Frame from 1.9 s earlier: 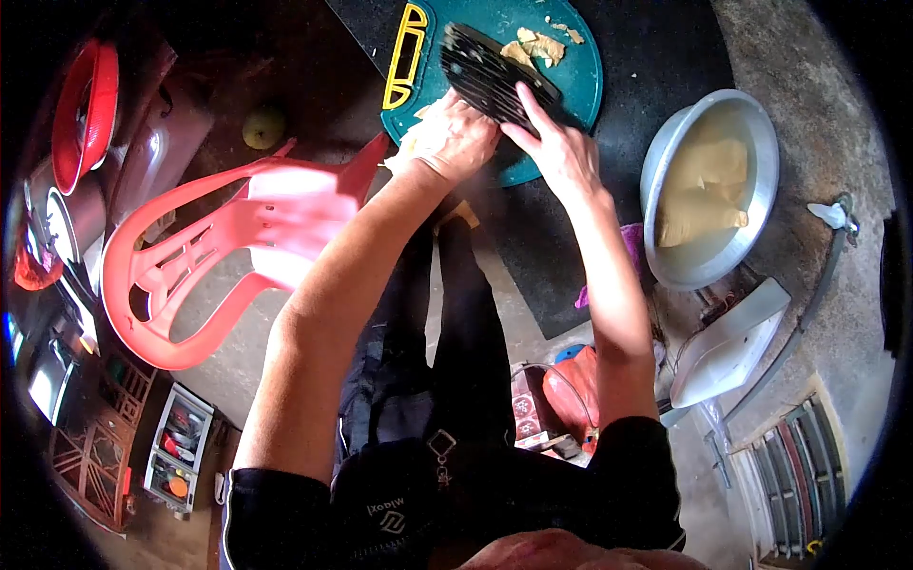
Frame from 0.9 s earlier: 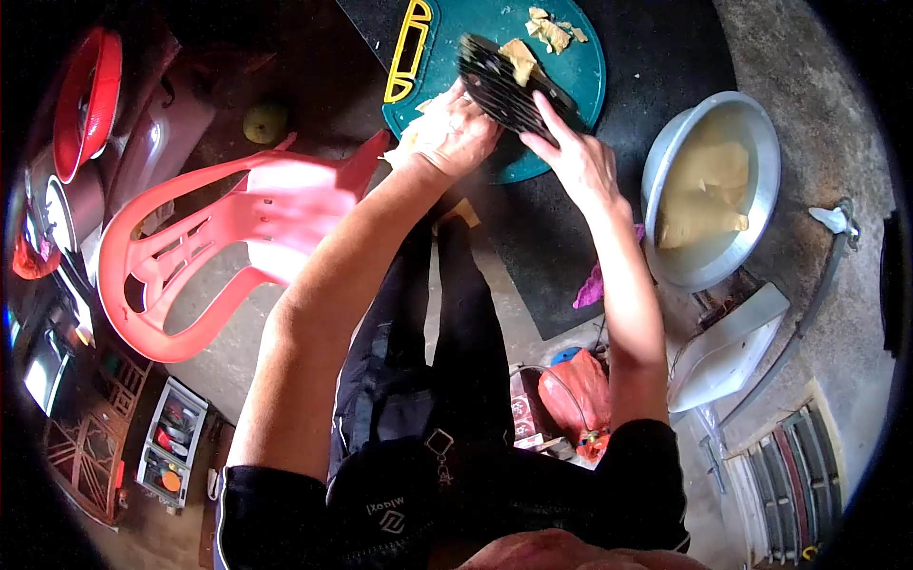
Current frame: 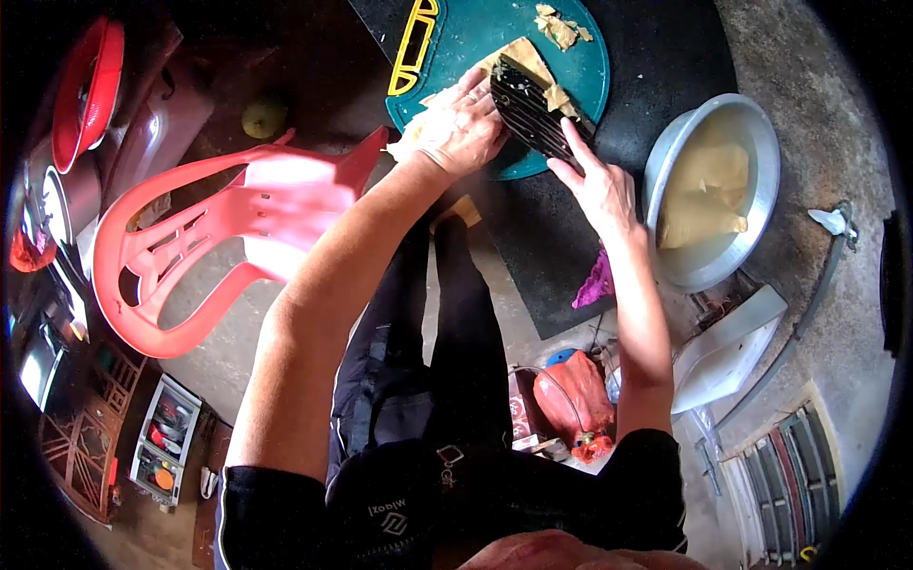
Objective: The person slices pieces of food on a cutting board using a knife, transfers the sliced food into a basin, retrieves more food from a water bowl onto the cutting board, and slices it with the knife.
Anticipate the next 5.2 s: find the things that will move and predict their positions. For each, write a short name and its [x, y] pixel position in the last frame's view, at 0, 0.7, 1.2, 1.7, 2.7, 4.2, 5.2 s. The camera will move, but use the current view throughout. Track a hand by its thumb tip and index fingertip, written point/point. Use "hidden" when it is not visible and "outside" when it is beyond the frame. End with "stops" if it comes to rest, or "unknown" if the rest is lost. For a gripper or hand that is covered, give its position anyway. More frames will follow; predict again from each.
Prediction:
black ribbed cleaver: [534, 111] [494, 42] [507, 88] [502, 73] [510, 95] [534, 106] [535, 123]
pale yellow food slab: [471, 100] [455, 105] [462, 102] [452, 106] [462, 106] [494, 84] [496, 88]
right hand: [548, 161]/[562, 115] [521, 98]/[536, 56] [527, 137]/[541, 89] [526, 121]/[536, 73] [530, 143]/[542, 94] [546, 167]/[567, 128] [536, 175]/[560, 135]

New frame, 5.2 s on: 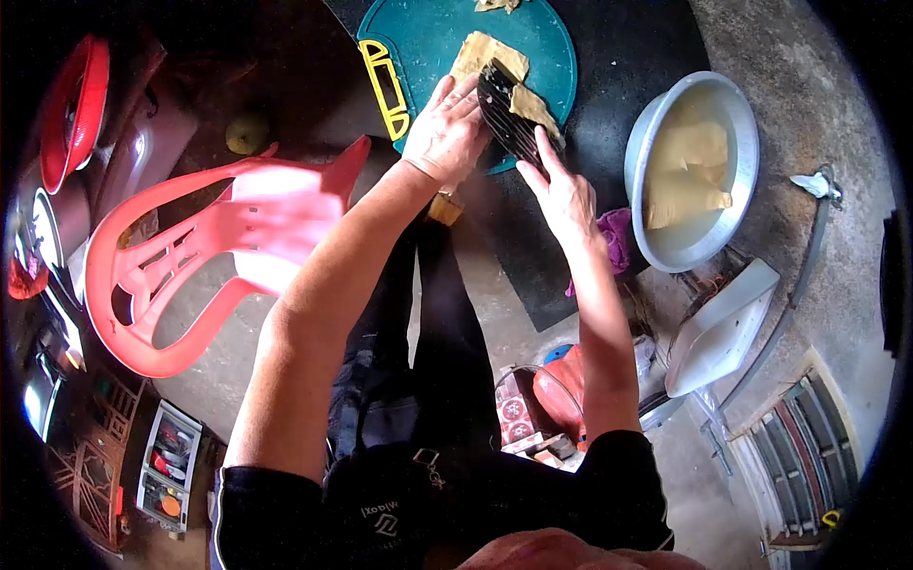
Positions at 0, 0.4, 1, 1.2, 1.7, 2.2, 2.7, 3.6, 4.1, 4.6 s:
black ribbed cleaver: [514, 114] [466, 67] [497, 79] [482, 41] [482, 89] [491, 85] [499, 108] [483, 78] [446, 71] [465, 45]
pale yellow food slab: [474, 83] [461, 117] [472, 118] [472, 110] [469, 116] [469, 112] [467, 107] [466, 114] [461, 124] [463, 115]
thin yellow food strips: [534, 110] [499, 59] [549, 91] [548, 61] [501, 47] [501, 47] [501, 47] [501, 47] [501, 47] [503, 29]
left hand: [486, 128]/[501, 99] [483, 130]/[487, 118] [492, 125]/[503, 100] [495, 121]/[505, 93] [488, 130]/[496, 104] [489, 127]/[500, 98] [487, 132]/[496, 109] [490, 129]/[498, 100] [483, 140]/[483, 126] [489, 129]/[497, 105]
right hand: [519, 165]/[539, 124] [483, 111]/[501, 68] [510, 126]/[527, 85] [497, 82]/[512, 43] [497, 140]/[514, 92] [504, 129]/[522, 83] [519, 152]/[527, 103] [514, 126]/[521, 85] [474, 114]/[489, 67] [492, 90]/[510, 46]

